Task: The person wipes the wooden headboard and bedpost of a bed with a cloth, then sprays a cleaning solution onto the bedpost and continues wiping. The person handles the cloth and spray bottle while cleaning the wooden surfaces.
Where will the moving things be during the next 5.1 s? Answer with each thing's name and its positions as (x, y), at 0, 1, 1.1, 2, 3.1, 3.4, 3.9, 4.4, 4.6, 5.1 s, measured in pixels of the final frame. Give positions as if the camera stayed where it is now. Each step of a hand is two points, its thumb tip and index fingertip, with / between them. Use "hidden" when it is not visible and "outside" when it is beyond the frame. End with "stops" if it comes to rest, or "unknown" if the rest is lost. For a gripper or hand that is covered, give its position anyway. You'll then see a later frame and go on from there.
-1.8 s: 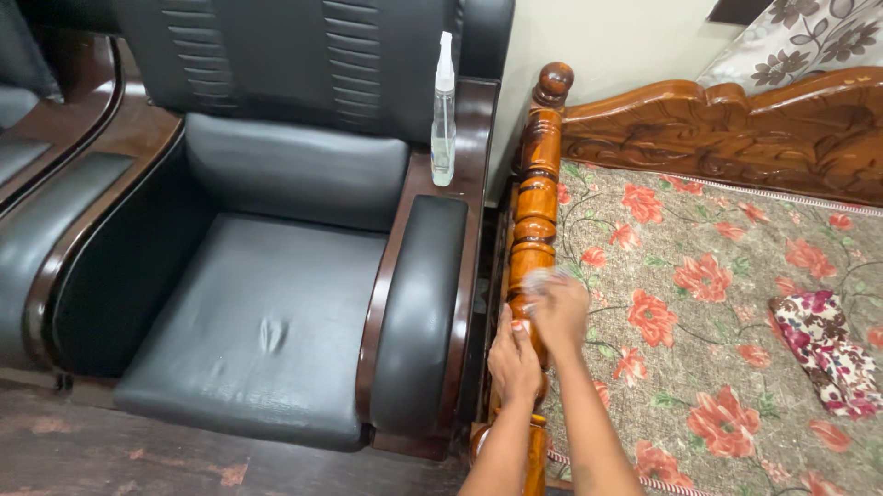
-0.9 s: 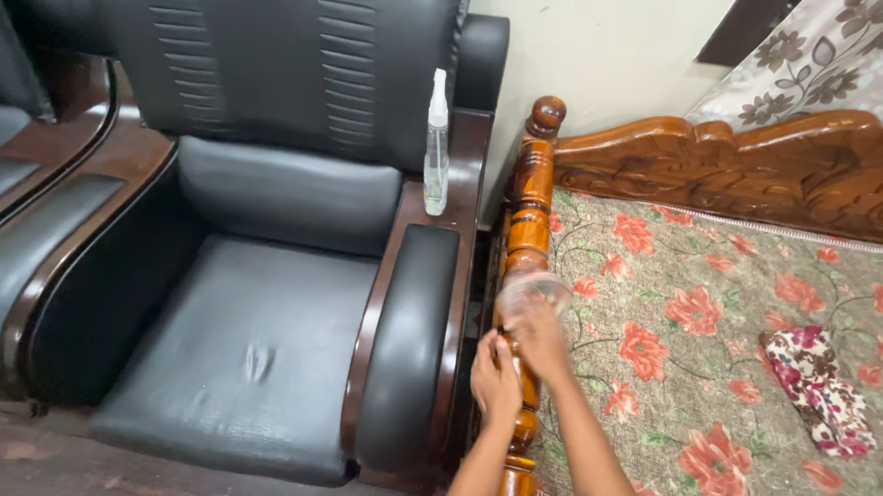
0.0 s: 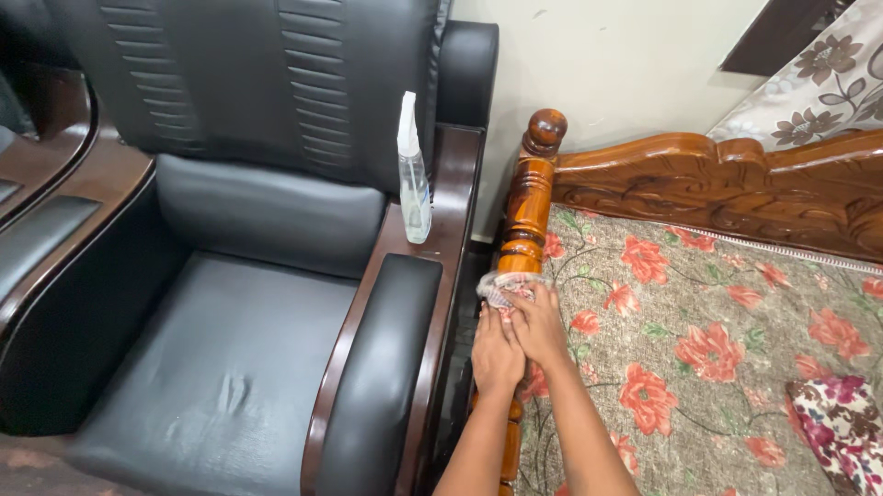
small striped cloth: (508, 288) (535, 245) (543, 280) (520, 248) (526, 208) (534, 189) (543, 231) (530, 174) (528, 199) (544, 177)
left hand: (509, 317)/(491, 305) (506, 323)/(482, 292) (506, 323)/(481, 291) (507, 315)/(485, 293) (509, 273)/(500, 257) (512, 253)/(497, 238) (520, 232)/(500, 217) (517, 234)/(499, 221) (517, 233)/(499, 219) (545, 172)/(507, 162)
right hand: (522, 309)/(518, 296) (536, 272)/(540, 252) (544, 285)/(551, 272) (497, 293)/(491, 270) (507, 244)/(504, 229) (502, 223)/(501, 209) (541, 234)/(552, 224) (513, 211)/(512, 199) (535, 221)/(533, 218) (547, 203)/(546, 196)

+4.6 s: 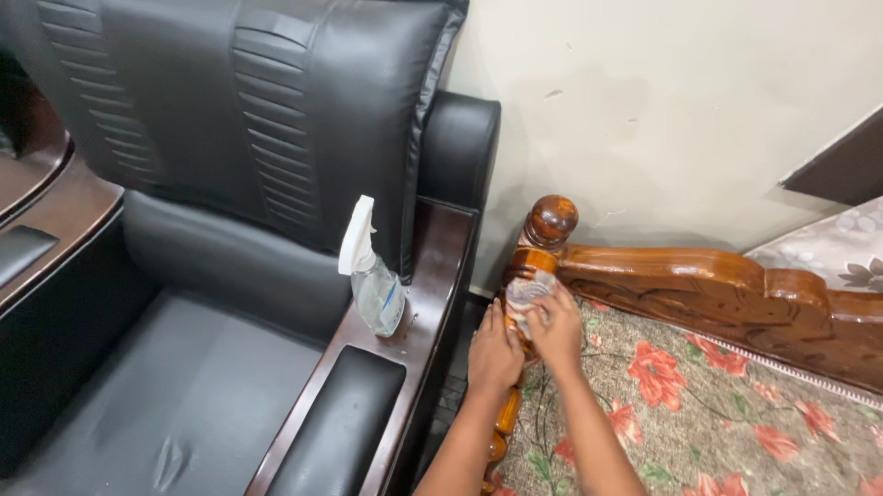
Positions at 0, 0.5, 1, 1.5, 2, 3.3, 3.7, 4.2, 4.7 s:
small striped cloth: (528, 291) (553, 264) (523, 200) (507, 239) (596, 203) (568, 251) (565, 356) (575, 401) (575, 401)
clear spray bottle: (374, 280) (374, 280) (374, 280) (374, 280) (374, 280) (374, 280) (374, 280) (352, 277) (386, 282)
left hand: (512, 325)/(495, 300) (554, 262)/(512, 237) (511, 262)/(492, 246) (517, 260)/(490, 246) (533, 262)/(506, 243) (530, 260)/(517, 250) (551, 304)/(531, 268) (385, 311)/(333, 293) (380, 313)/(369, 281)
right hand: (538, 309)/(537, 301) (556, 285)/(557, 274) (517, 213)/(529, 201) (523, 265)/(518, 257) (583, 219)/(594, 199) (545, 276)/(561, 240) (569, 368)/(572, 331) (429, 323)/(441, 284) (376, 274)/(420, 226)

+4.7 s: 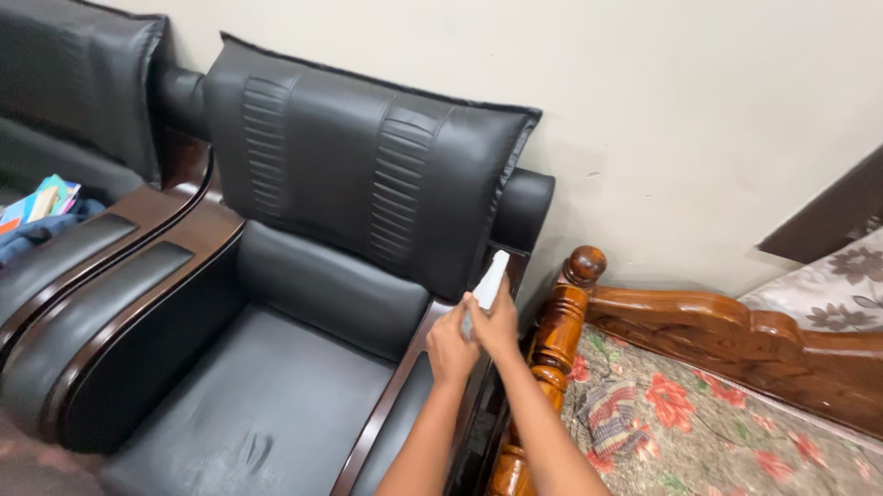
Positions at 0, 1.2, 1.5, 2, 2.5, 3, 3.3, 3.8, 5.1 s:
clear spray bottle: (483, 296) (631, 409) (628, 392) (655, 390) (733, 416) (794, 446) (773, 446) (708, 419) (600, 412)
left hand: (476, 319)/(469, 297) (567, 366)/(556, 350) (568, 361)/(555, 346) (590, 359)/(580, 345) (659, 366)/(646, 349) (711, 384)/(699, 365) (701, 390)/(690, 371) (651, 383)/(639, 366) (552, 383)/(544, 367)
right hand: (468, 294)/(501, 262) (610, 352)/(609, 360) (607, 334)/(607, 343) (648, 336)/(644, 341) (733, 357)/(728, 366) (804, 387)/(796, 392) (765, 387)/(758, 381) (696, 382)/(693, 371) (580, 385)/(581, 382)

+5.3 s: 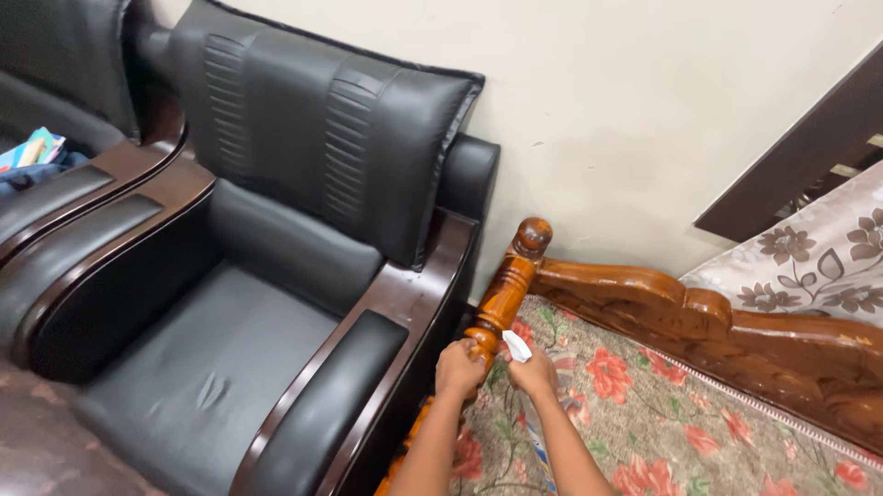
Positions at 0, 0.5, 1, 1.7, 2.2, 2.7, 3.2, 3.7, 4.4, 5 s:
clear spray bottle: (526, 386) (511, 453) (501, 491) outside outside outside outside outside outside outside
left hand: (481, 358)/(474, 343) (458, 400)/(451, 382) (447, 432)/(439, 408) outside/(411, 474) outside outside outside outside outside outside
right hand: (510, 355)/(515, 355) (497, 401)/(502, 413) (487, 442)/(493, 447) outside/(469, 483) outside outside outside outside outside outside

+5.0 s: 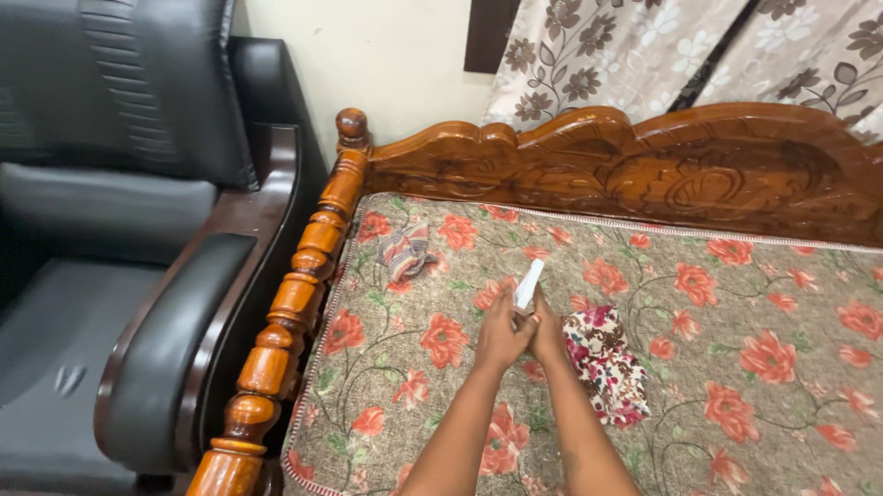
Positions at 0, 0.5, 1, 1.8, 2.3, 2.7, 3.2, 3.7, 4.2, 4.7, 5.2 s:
white and magenta floral cloth: (606, 364) (613, 367) (599, 347) (564, 390) (419, 333) (325, 272) (334, 261) (346, 250) (350, 244) (348, 234) (364, 221)
left hand: (533, 319)/(506, 285) (523, 341)/(499, 308) (518, 361)/(496, 328) (540, 374)/(532, 348) (401, 284)/(399, 268) (276, 244)/(261, 234) (336, 270)/(306, 253) (357, 240)/(343, 247) (353, 231)/(330, 218) (357, 234)/(337, 213) (373, 213)/(351, 219)
right hand: (526, 302)/(532, 282) (566, 370)/(574, 343) (615, 380)/(614, 368) (595, 332)/(590, 338) (430, 318)/(439, 311) (391, 240)/(400, 242) (348, 283)/(382, 257) (352, 254)/(364, 258) (371, 251)/(396, 248) (366, 243)/(383, 225) (356, 229)/(397, 214)

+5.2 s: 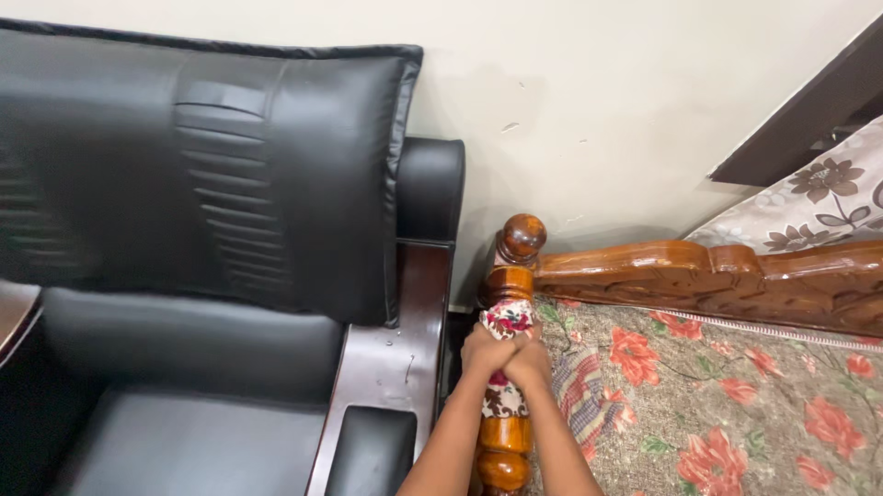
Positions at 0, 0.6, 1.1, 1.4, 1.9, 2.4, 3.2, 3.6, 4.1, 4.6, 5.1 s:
white and magenta floral cloth: (506, 338) (505, 343) (501, 316) (506, 292) (507, 286) (539, 322) (540, 285) (544, 286) (510, 295) (575, 289) (572, 294)
left hand: (529, 337)/(482, 327) (521, 303)/(471, 283) (493, 335)/(473, 317) (499, 270)/(483, 264) (496, 286)/(480, 276) (536, 340)/(524, 313) (478, 285)/(472, 271) (471, 292)/(452, 276) (482, 284)/(461, 271) (487, 284)/(470, 270) (539, 288)/(491, 258)
right hand: (496, 348)/(541, 320) (497, 305)/(532, 282) (490, 343)/(498, 312) (506, 290)/(535, 265) (510, 291)/(524, 294) (550, 335)/(550, 327) (535, 309)/(532, 287) (485, 289)/(477, 253) (526, 307)/(514, 294) (530, 273)/(533, 259) (607, 261)/(603, 261)

